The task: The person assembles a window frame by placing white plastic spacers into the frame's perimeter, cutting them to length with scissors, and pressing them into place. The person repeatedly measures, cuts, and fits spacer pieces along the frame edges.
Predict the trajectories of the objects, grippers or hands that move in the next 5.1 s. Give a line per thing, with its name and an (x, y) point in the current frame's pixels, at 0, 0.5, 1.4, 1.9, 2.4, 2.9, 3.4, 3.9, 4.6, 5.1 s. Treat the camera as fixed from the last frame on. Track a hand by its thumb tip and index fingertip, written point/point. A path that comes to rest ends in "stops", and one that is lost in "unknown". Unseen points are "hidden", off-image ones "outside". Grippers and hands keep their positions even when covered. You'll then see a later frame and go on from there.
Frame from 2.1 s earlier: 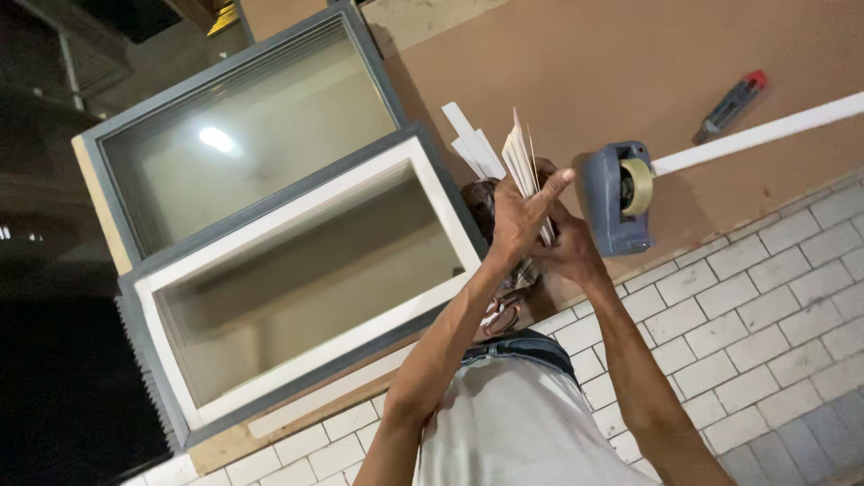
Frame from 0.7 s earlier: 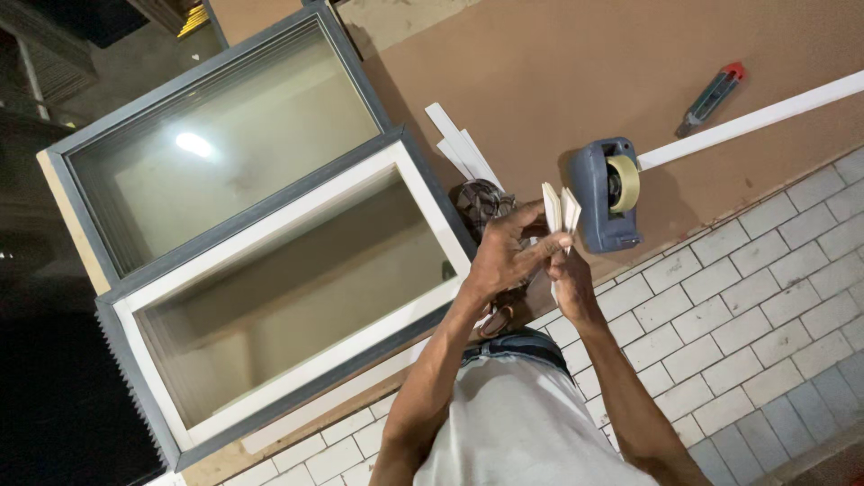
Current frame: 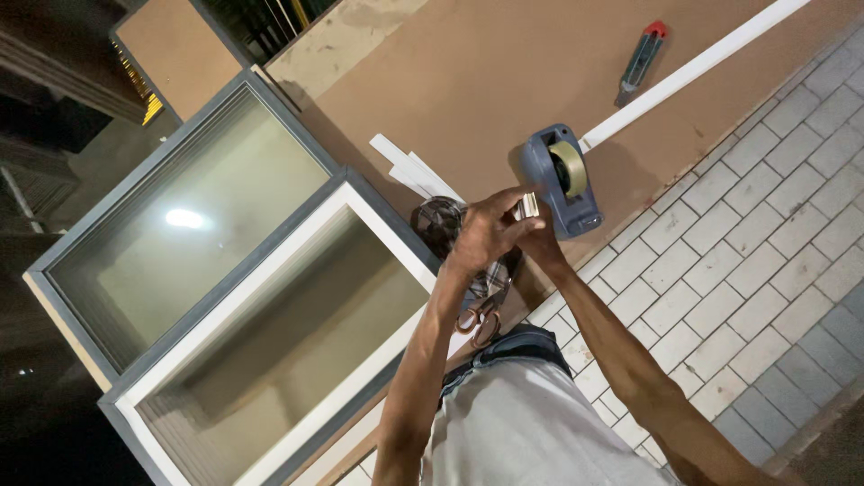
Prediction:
bundle of white spacer strips: (532, 207) (532, 213) (543, 203) (545, 203) (549, 202) (549, 194) (558, 192) (557, 197) (589, 259) (585, 259)
bundle of white spacer strips: (525, 208) (528, 208) (539, 198) (537, 198) (535, 196) (532, 190) (471, 165) (446, 166) stops
left hand: (543, 224)/(535, 186) (539, 229)/(529, 189) (534, 219)/(531, 187) (538, 222)/(536, 189) (540, 222)/(538, 191) (529, 215)/(529, 181) (465, 165)/(453, 149) (539, 233)/(532, 203) (570, 273)/(565, 252) (568, 291)/(567, 266)
right hand: (493, 212)/(506, 201) (492, 218)/(504, 212) (539, 223)/(540, 181) (539, 219)/(543, 183) (543, 219)/(549, 181) (544, 205)/(549, 170) (553, 180)/(548, 171) (533, 197)/(538, 190) (575, 260)/(572, 253) (588, 268)/(587, 243)

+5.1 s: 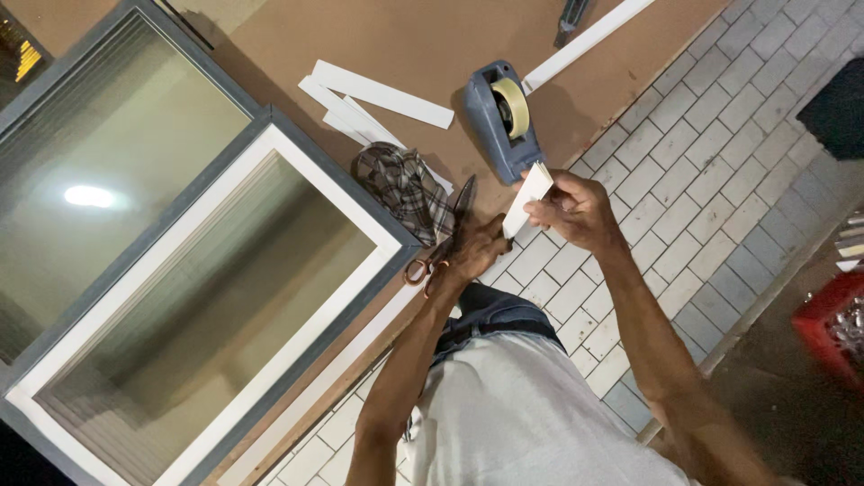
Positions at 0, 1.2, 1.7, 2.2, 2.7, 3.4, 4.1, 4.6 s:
bundle of white spacer strips: (527, 203) (517, 206) (491, 259) (441, 308) (417, 340) (415, 315) (436, 294) (441, 299)
large metal scissors: (448, 236) (448, 236) (448, 236) (448, 236) (450, 247) (468, 257) (493, 258) (528, 291)
left hand: (511, 238)/(510, 214) (508, 230)/(504, 210) (479, 275)/(479, 284) (433, 322)/(439, 327) (423, 337)/(423, 335) (423, 308)/(431, 314) (451, 285)/(459, 273) (477, 277)/(482, 263)
right hand: (529, 207)/(527, 183) (527, 203)/(520, 189) (510, 256)/(496, 232) (471, 296)/(451, 274) (449, 285)/(456, 272) (468, 276)/(489, 250) (515, 295)/(517, 295) (537, 367)/(546, 318)

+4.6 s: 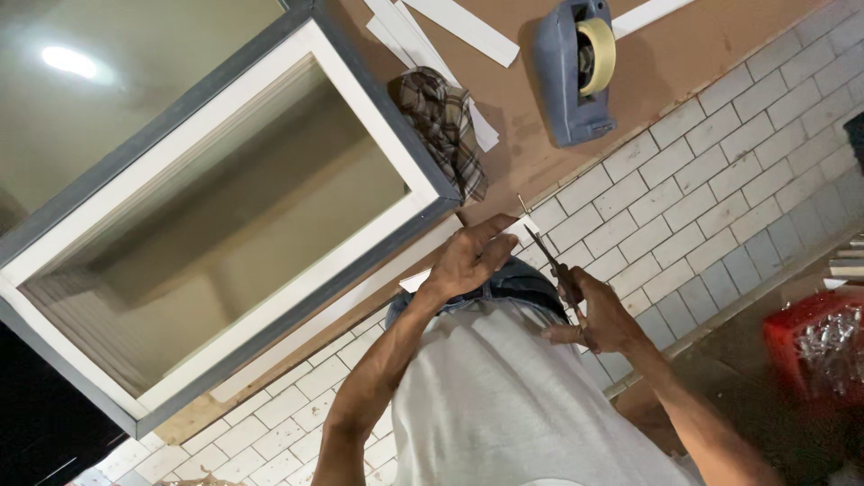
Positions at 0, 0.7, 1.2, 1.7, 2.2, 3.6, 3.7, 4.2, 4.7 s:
bundle of white spacer strips: (467, 257) (475, 262) (477, 275) (473, 282) (475, 284) (494, 196) (503, 187) (510, 152) (510, 136)
large metal scissors: (555, 263) (551, 264) (556, 273) (557, 280) (561, 285) (634, 198) (627, 178) (628, 79) (614, 73)
left hand: (512, 241)/(517, 226) (520, 249)/(523, 237) (520, 263)/(517, 270) (528, 272)/(529, 267) (536, 274)/(535, 269) (538, 170)/(521, 141) (537, 147)/(516, 117) (512, 85)/(483, 64) (485, 79)/(451, 48)
right hand: (546, 338)/(564, 292) (563, 303)/(571, 291) (574, 304)/(577, 296) (562, 305)/(565, 305) (576, 315)/(579, 307) (597, 236)/(604, 240) (595, 219)/(601, 221) (618, 112)/(614, 116) (603, 116)/(604, 110)

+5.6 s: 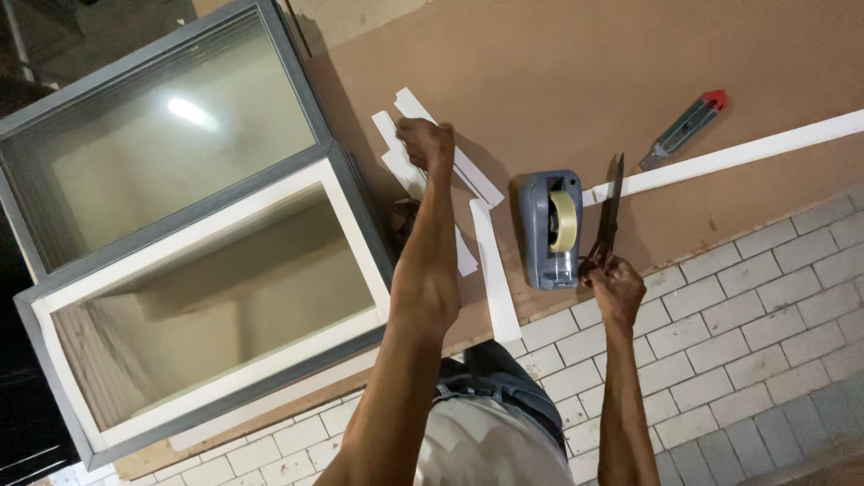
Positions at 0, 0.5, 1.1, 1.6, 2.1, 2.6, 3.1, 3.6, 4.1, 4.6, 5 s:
bundle of white spacer strips: (450, 147) (462, 137) (462, 91) (252, 281) (388, 238) (436, 243) (443, 314) (475, 237) (474, 218) (443, 366) (311, 453)
large metal scissors: (606, 229) (606, 232) (607, 229) (694, 294) (619, 267) (549, 134) (605, 147) (586, 134) (600, 113) (603, 193) (565, 249)
left hand: (425, 111)/(406, 120) (454, 108)/(420, 102) (492, 55)/(484, 58) (465, 139)/(444, 165) (526, 143)/(508, 162) (536, 175)/(533, 172) (555, 201)/(564, 180) (547, 165)/(539, 164) (564, 191)/(553, 203) (544, 314)/(530, 314) (486, 309)/(505, 321)
right hand: (593, 270)/(599, 264) (593, 269)/(597, 269) (598, 262)/(606, 260) (629, 310)/(646, 321) (553, 295)/(572, 299) (507, 189)/(537, 173) (527, 205)/(569, 184) (527, 173)/(558, 163) (542, 164)/(567, 151) (536, 280)/(558, 242) (504, 325)/(515, 295)

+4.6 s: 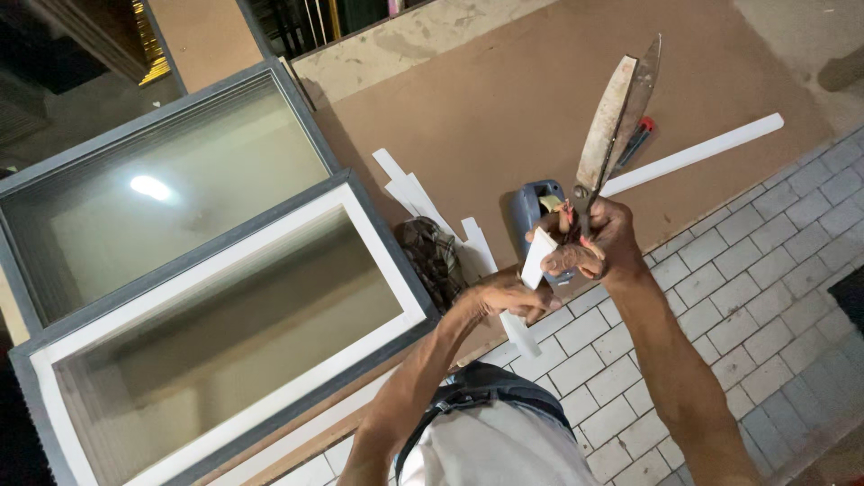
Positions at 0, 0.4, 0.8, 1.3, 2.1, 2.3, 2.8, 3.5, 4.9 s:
bundle of white spacer strips: (535, 265) (493, 320) (497, 342) (522, 354) (542, 379) (545, 389) (554, 412) (553, 404) (493, 269)
large metal scissors: (591, 182) (572, 228) (599, 296) (605, 392) (619, 424) (624, 446) (636, 473) (626, 464) (600, 220)
left hand: (553, 306)/(539, 311) (511, 293)/(527, 305) (525, 326)/(530, 330) (561, 355)/(568, 348) (603, 396)/(609, 387) (611, 414)/(618, 403) (625, 449)/(629, 440) (624, 442)/(622, 439) (491, 257)/(473, 236)
right hand: (548, 264)/(560, 230) (529, 305)/(532, 279) (557, 353)/(578, 325) (585, 462)/(623, 418) (613, 471)/(628, 460) outside outside outside (597, 243)/(601, 243)

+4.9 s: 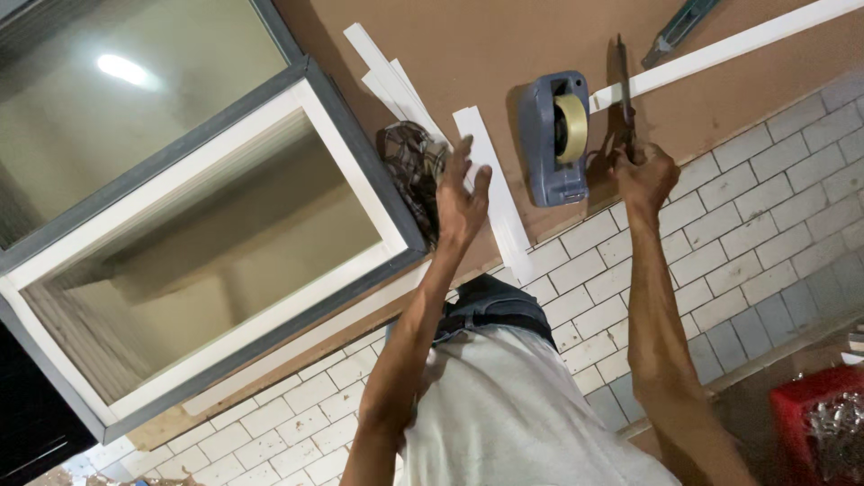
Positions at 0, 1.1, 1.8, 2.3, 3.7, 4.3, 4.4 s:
large metal scissors: (628, 115) (585, 48) stops
grey-framed glass window panel: (119, 97) (119, 97) (119, 97) (112, 75) (218, 240) (196, 260) (196, 259)
left hand: (488, 164)/(469, 138) (372, 334)/(370, 322) (74, 264)/(60, 259) (10, 189)/(6, 196) (140, 354)/(122, 350) (152, 394)/(126, 381) (154, 393)/(127, 382)
right hand: (619, 145)/(624, 145) (466, 271)/(468, 256) (367, 80)/(370, 67) (301, 16)/outside (434, 169)/(445, 137) (452, 218)/(456, 189) (461, 214)/(458, 186)

